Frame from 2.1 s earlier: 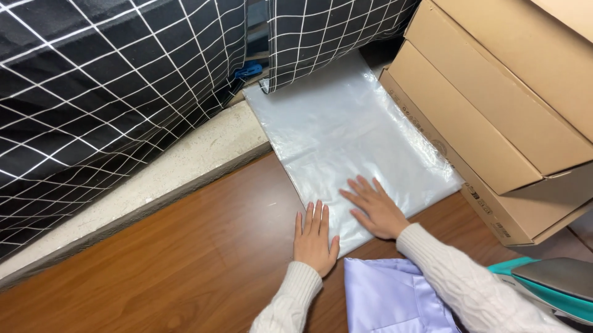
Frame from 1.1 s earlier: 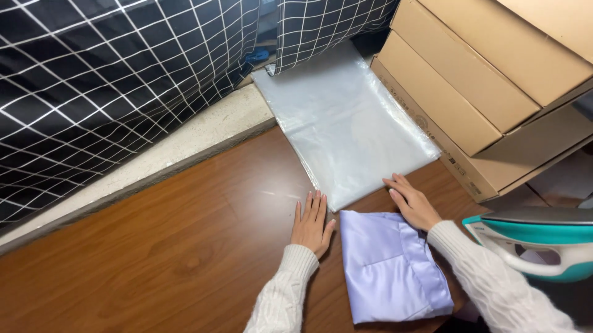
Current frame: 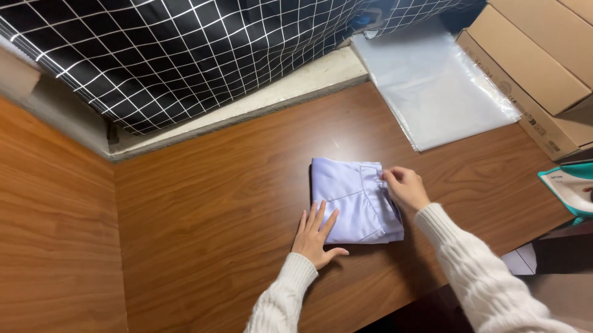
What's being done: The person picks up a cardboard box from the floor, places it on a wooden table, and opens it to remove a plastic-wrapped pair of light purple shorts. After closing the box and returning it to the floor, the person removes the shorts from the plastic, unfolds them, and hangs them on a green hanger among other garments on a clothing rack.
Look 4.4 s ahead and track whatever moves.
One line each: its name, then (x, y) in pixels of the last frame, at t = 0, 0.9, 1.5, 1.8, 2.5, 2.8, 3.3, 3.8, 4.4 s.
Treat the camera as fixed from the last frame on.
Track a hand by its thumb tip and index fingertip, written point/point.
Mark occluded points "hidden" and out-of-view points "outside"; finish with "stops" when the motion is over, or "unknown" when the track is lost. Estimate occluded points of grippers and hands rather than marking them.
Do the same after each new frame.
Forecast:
light purple satin shorts: (354, 201) (363, 177) (342, 189) (335, 196) (327, 198) (324, 183) (332, 184) (331, 186) (323, 190)
left hand: (348, 255)/(337, 211) (391, 219)/(381, 194) (272, 226)/(309, 209) (310, 227)/(285, 236) (292, 226)/(271, 232) (285, 209)/(265, 217) (286, 206)/(264, 215) (283, 211)/(268, 217) (257, 180)/(239, 182)
right hand: (382, 172)/(382, 177) (396, 180)/(398, 179) (331, 249)/(321, 222) (312, 246)/(299, 229) (380, 186)/(376, 170) (395, 194)/(407, 181) (357, 201)/(354, 197) (345, 206)/(334, 190) (351, 147)/(346, 139)

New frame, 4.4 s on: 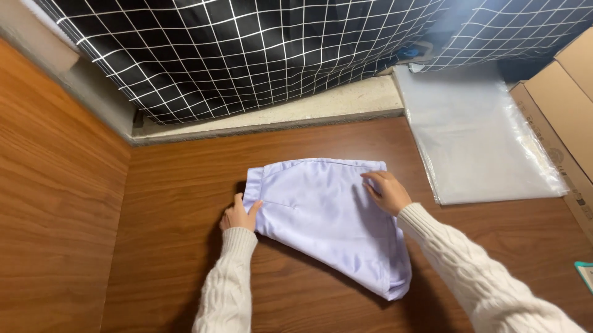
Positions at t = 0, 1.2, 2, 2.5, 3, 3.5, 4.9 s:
light purple satin shorts: (329, 217) (352, 238) (300, 262) (303, 264) (301, 264) (303, 272) (304, 256)
left hand: (259, 199)/(242, 195) (334, 229)/(323, 206) (208, 257)/(204, 255) (214, 246)/(197, 231) (280, 271)/(265, 246) (291, 311)/(267, 290) (224, 207)/(216, 203)
right hand: (365, 186)/(362, 176) (371, 209)/(364, 194) (336, 232)/(331, 214) (344, 223)/(342, 204) (330, 238)/(328, 217) (351, 259)/(347, 238) (343, 166)/(340, 159)

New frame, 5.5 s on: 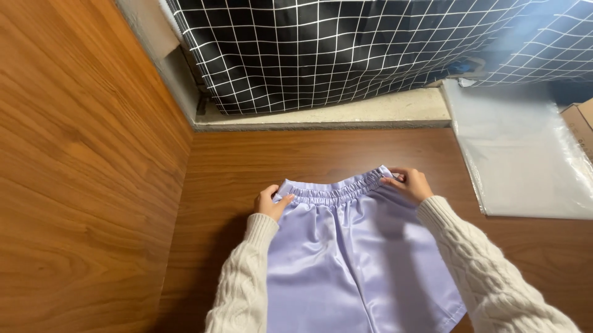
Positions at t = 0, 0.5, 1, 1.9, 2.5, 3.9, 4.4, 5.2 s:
light purple satin shorts: (350, 254) (366, 283) outside outside outside hidden hidden hidden
left hand: (294, 197)/(284, 189) (300, 212)/(294, 205) (328, 273)/(318, 256) outside outside unknown
right hand: (382, 179)/(387, 172) (452, 209)/(452, 204) (551, 290)/(555, 278) outside unknown

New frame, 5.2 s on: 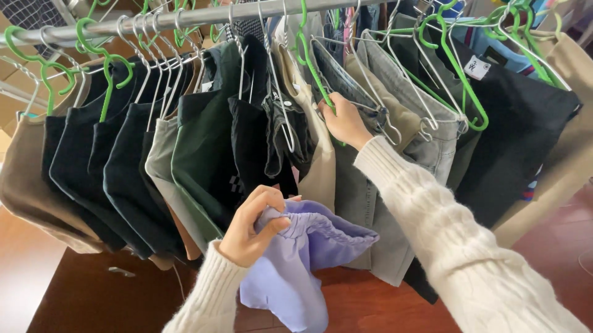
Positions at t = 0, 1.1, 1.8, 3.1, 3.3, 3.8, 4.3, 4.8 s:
light purple satin shorts: (296, 259) (376, 242) (360, 252) (344, 228) (348, 229) (348, 223) (333, 232) (400, 245)
green plastic hanger: (317, 79) (452, 151) (494, 172) (439, 185) (448, 184) (431, 138) (407, 140) (390, 157)
left hand: (291, 215)/(284, 214) (363, 202)/(356, 192) (351, 202)/(350, 198) (358, 190)/(351, 154) (359, 183)/(338, 186) (342, 160)/(324, 159) (306, 167)/(290, 173) (284, 192)/(266, 205)
right hand: (322, 107)/(321, 107) (526, 184)/(502, 191) outside/(563, 198) (514, 198)/(497, 210) (512, 193)/(489, 201) (401, 269)/(394, 234) (405, 233)/(409, 217) (509, 185)/(509, 194)

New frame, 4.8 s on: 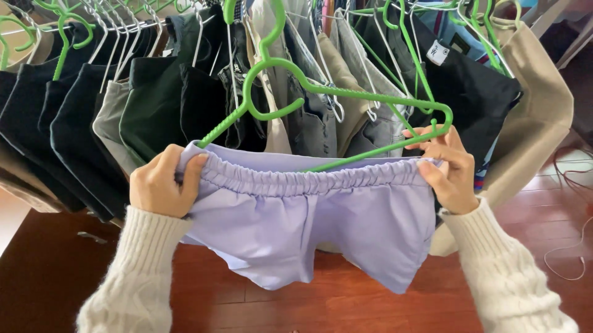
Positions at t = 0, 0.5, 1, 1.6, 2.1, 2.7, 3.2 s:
light purple satin shorts: (310, 213) (335, 223) (339, 224) (346, 226) (327, 213) (311, 214) (312, 217)
green plastic hanger: (301, 125) (310, 133) (304, 141) (312, 161) (319, 159) (313, 157) (316, 175)
left hand: (202, 155)/(187, 167) (214, 167)/(195, 187) (227, 163)/(211, 183) (240, 171)/(216, 186) (248, 168)/(228, 180) (231, 168)/(215, 188) (245, 184)/(226, 195)
right hand: (419, 162)/(423, 172) (477, 159)/(449, 160) (469, 159)/(447, 150) (488, 160)/(465, 175) (417, 193)/(396, 162) (426, 197)/(403, 158) (421, 175)/(442, 191)

